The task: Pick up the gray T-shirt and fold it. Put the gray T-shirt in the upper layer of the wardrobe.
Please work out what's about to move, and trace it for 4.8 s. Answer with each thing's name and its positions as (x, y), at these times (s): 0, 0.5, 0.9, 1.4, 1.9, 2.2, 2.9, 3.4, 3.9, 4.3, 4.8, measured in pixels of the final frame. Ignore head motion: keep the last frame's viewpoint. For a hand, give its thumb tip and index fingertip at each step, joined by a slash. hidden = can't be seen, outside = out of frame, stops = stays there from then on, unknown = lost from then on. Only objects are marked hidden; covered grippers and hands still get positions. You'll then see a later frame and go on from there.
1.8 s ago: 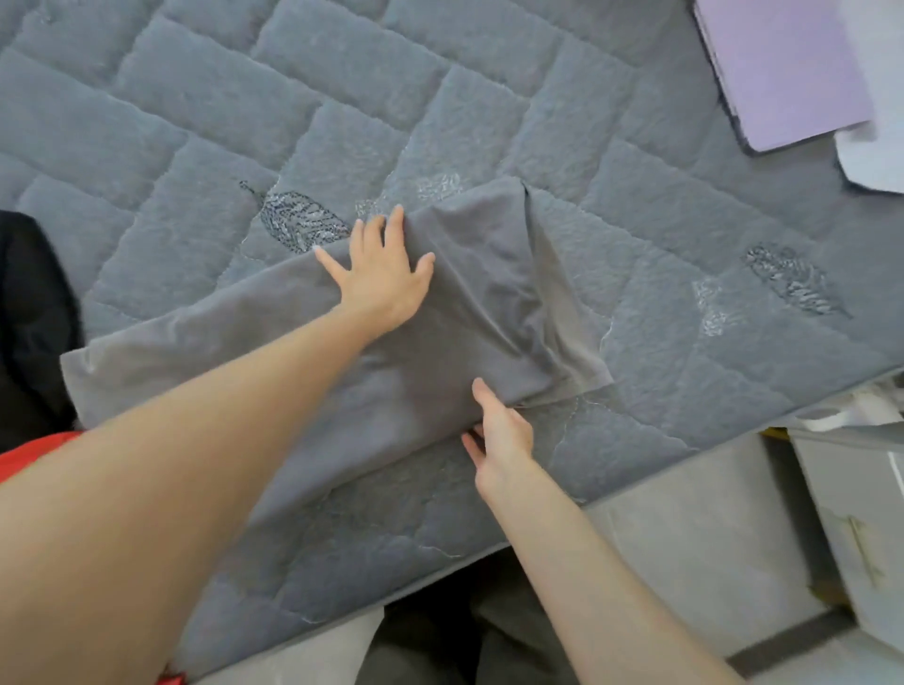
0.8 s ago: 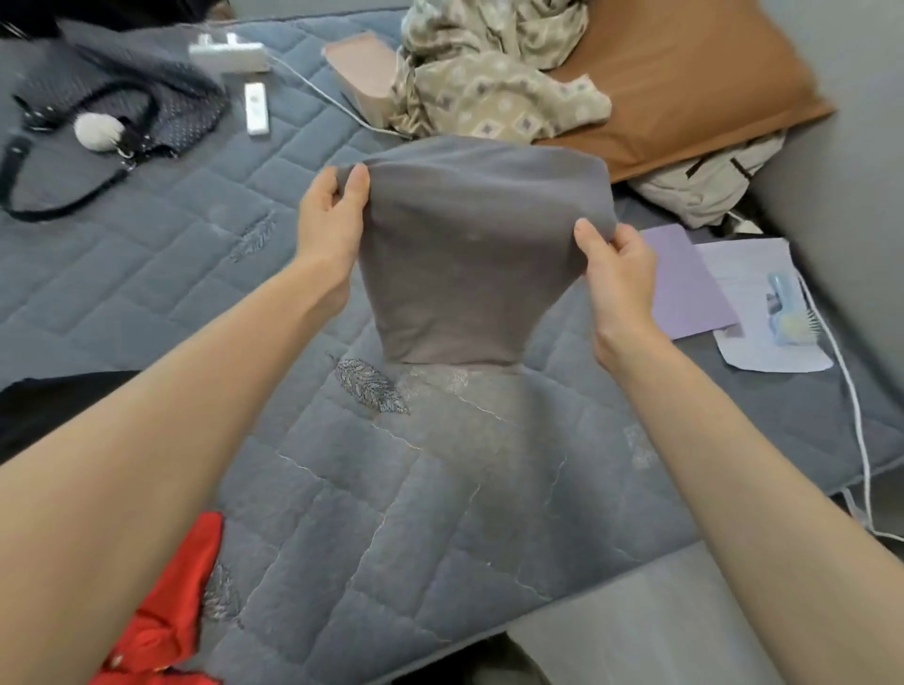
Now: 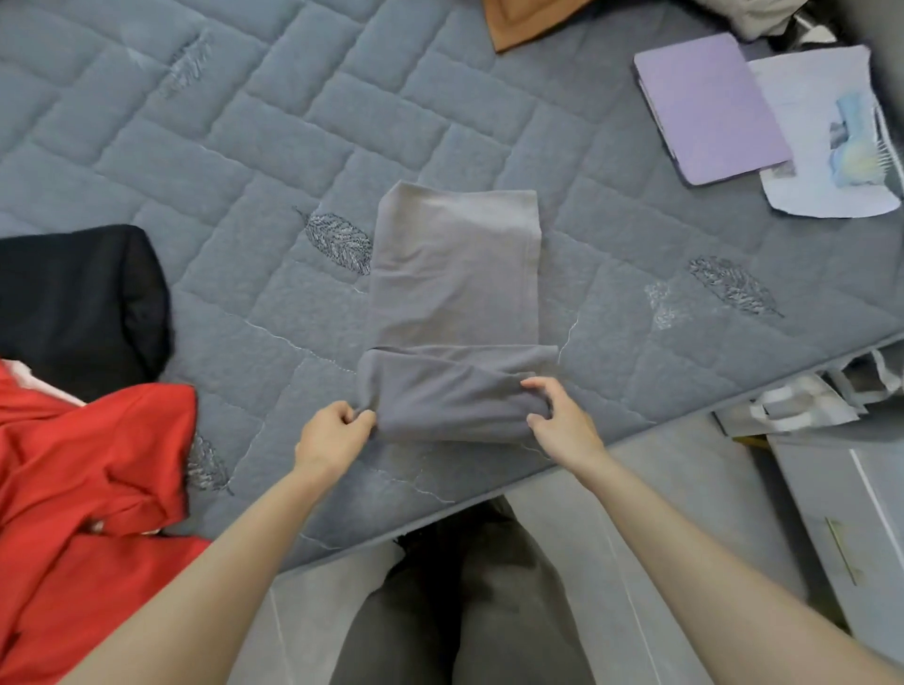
gray T-shirt: (455, 325) (457, 290) (464, 270) (464, 253) (469, 263) (467, 253) (338, 323) outside hidden hidden hidden
left hand: (364, 415)/(350, 431) (397, 343)/(387, 299) (389, 247)/(394, 223) (429, 202)/(437, 178) (430, 220)/(412, 186) (435, 222)/(381, 196) (234, 333)/(158, 325) outside unknown
right hand: (534, 414)/(521, 380) (530, 386)/(525, 326) (527, 267)/(540, 254) (489, 214)/(489, 180) (501, 217)/(527, 189) (484, 235)/(530, 193) (360, 262)/(378, 174) outside unknown

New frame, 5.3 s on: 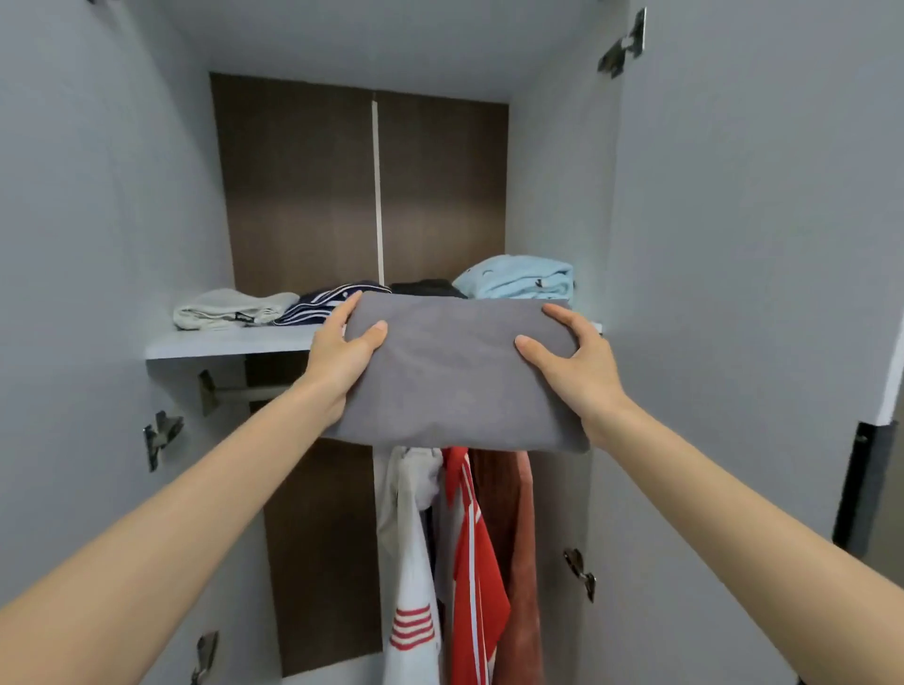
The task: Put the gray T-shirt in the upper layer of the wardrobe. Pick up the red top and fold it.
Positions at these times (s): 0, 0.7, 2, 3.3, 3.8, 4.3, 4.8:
gray T-shirt: (456, 371) (417, 276) (415, 290) (431, 301) hidden hidden hidden
left hand: (381, 315)/(358, 286) (390, 226)/(395, 213) (425, 270)/(427, 268) (734, 453)/(750, 428) outside unknown
right hand: (516, 334)/(540, 303) (443, 274)/(462, 253) (429, 285)/(434, 276) (884, 526)/(864, 497) unknown

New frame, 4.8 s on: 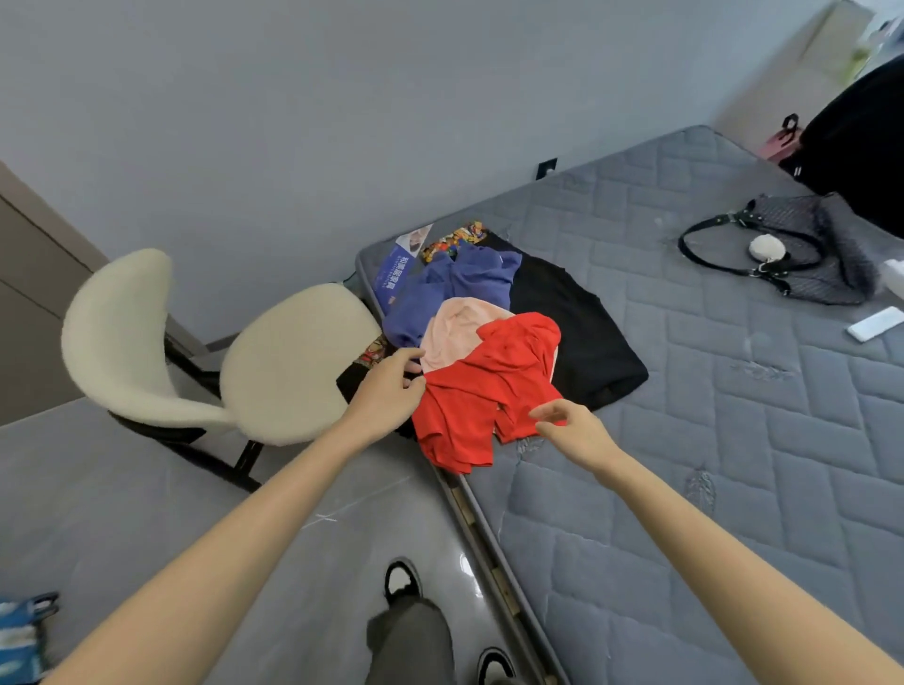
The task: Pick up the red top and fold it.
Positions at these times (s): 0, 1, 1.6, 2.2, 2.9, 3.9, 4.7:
red polo top: (487, 391) (498, 388) (527, 393) (633, 554) (604, 553) (586, 573) (781, 573)
left hand: (421, 378)/(425, 353) (494, 365)/(500, 352) (532, 418)/(525, 416) (625, 561)/(635, 557) (650, 509)/(676, 508) (584, 538)/(586, 530) (847, 447)/(844, 456)
right hand: (538, 425)/(528, 416) (536, 396)/(561, 383) (600, 432)/(604, 431) (726, 661)/(724, 636) (714, 622)/(740, 609) (643, 671)/(659, 667) outside

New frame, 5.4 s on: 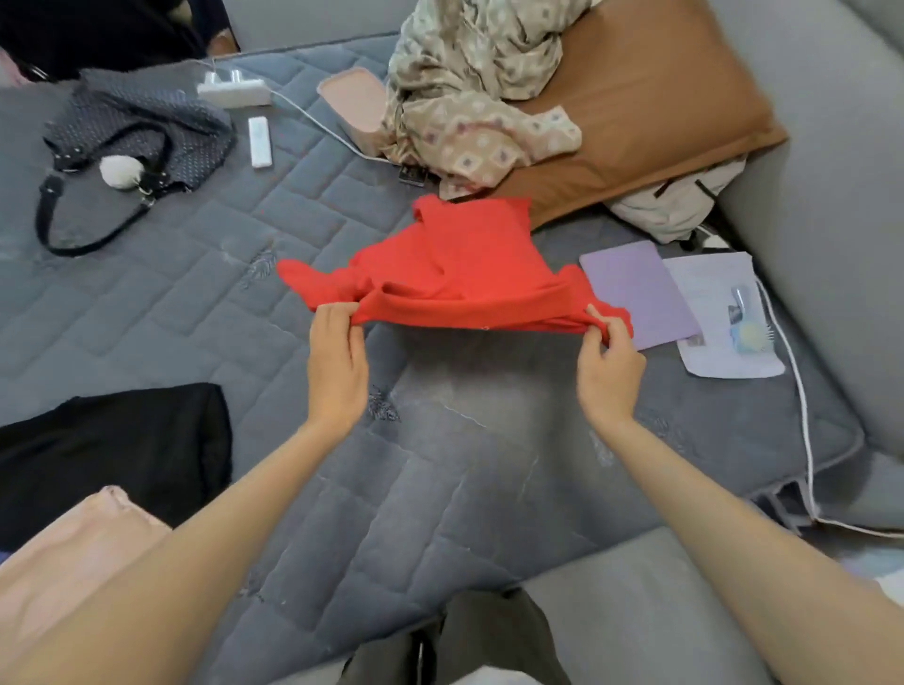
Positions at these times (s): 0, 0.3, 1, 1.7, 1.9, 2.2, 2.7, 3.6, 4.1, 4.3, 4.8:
red polo top: (459, 275) (450, 392) (443, 437) (427, 446) (411, 461) (405, 475) (403, 480) (452, 446) (480, 466) (487, 477) (478, 480)
left hand: (350, 324)/(363, 315) (362, 487)/(366, 477) (332, 543)/(322, 539) (346, 501)/(332, 508) (315, 519)/(293, 509) (289, 502)/(305, 510) (287, 508)/(274, 505) (509, 533)/(507, 516) (578, 548)/(567, 529) (575, 549)/(578, 548) (599, 558)/(579, 526)
right hand: (596, 331)/(587, 313) (547, 502)/(544, 495) (451, 536)/(443, 527) (338, 450)/(338, 420) (307, 455)/(289, 444) (302, 459)/(279, 459) (305, 451)/(289, 453) (532, 452)/(539, 451) (590, 483)/(603, 477) (584, 473)/(596, 464) (581, 471)/(586, 474)

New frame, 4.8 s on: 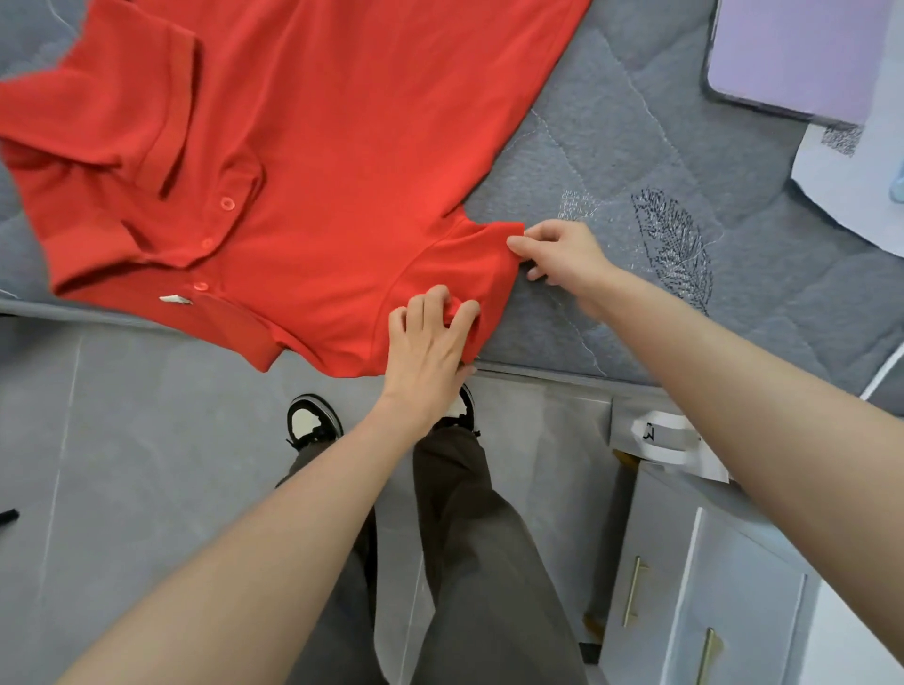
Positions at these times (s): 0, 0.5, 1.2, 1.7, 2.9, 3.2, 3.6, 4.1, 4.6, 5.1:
red polo top: (318, 148) (313, 116) (248, 116) (241, 131) (260, 47) (269, 30) (255, 30) (245, 75) (319, 67) (312, 63)
left hand: (464, 374)/(460, 319) (413, 313)/(427, 292) (127, 321)/(195, 242) (71, 304)/(139, 242) (88, 190)/(169, 155) (74, 154)/(150, 123) (23, 185)/(116, 178) (56, 73)/(83, 77) outside (213, 183)/(236, 91)
right hand: (507, 239)/(513, 245) (488, 219)/(495, 225) (294, 366)/(289, 307) (318, 367)/(241, 292) (295, 326)/(264, 223) (336, 288)/(309, 209) (326, 309)/(300, 255) (395, 228)/(388, 211) (438, 119)/(445, 95) (307, 279)/(327, 153)

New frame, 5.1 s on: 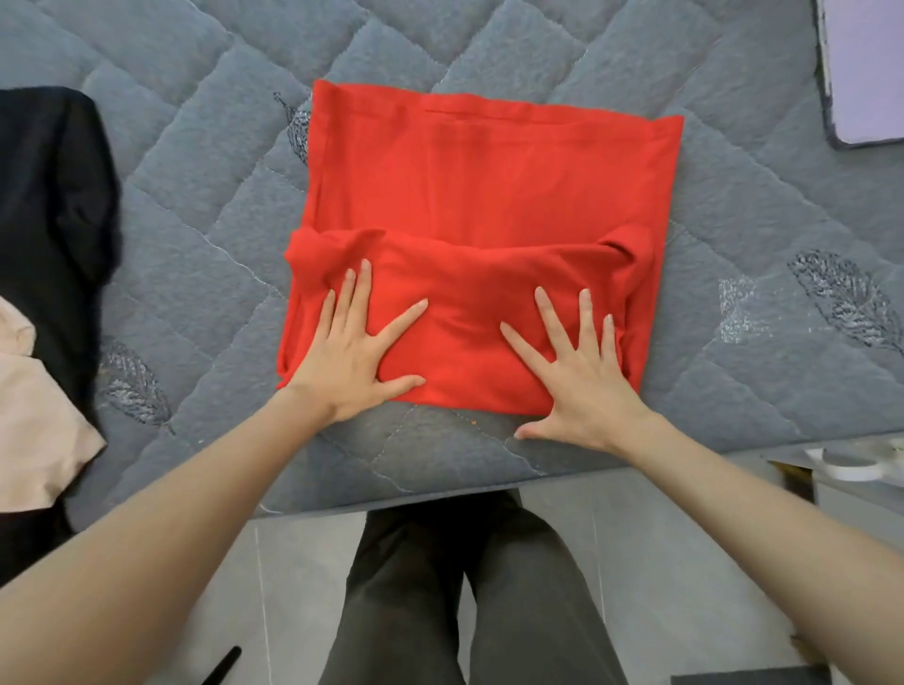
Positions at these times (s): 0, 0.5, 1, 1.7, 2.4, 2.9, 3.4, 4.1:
red polo top: (477, 254) (477, 248) (469, 316) (475, 283) (488, 295) (773, 49) (584, 337) (599, 306)
left hand: (424, 381)/(418, 297) (332, 366)/(398, 323) (336, 287)/(346, 258) (450, 277)/(448, 222) (504, 245)/(482, 241) outside (546, 343)/(520, 352) (560, 216)/(539, 247)
right hand: (514, 433)/(506, 322) (597, 394)/(517, 344) (631, 316)/(587, 270) (503, 310)/(516, 256) (517, 329)/(512, 326) outside (599, 397)/(615, 402) (667, 297)/(705, 292)

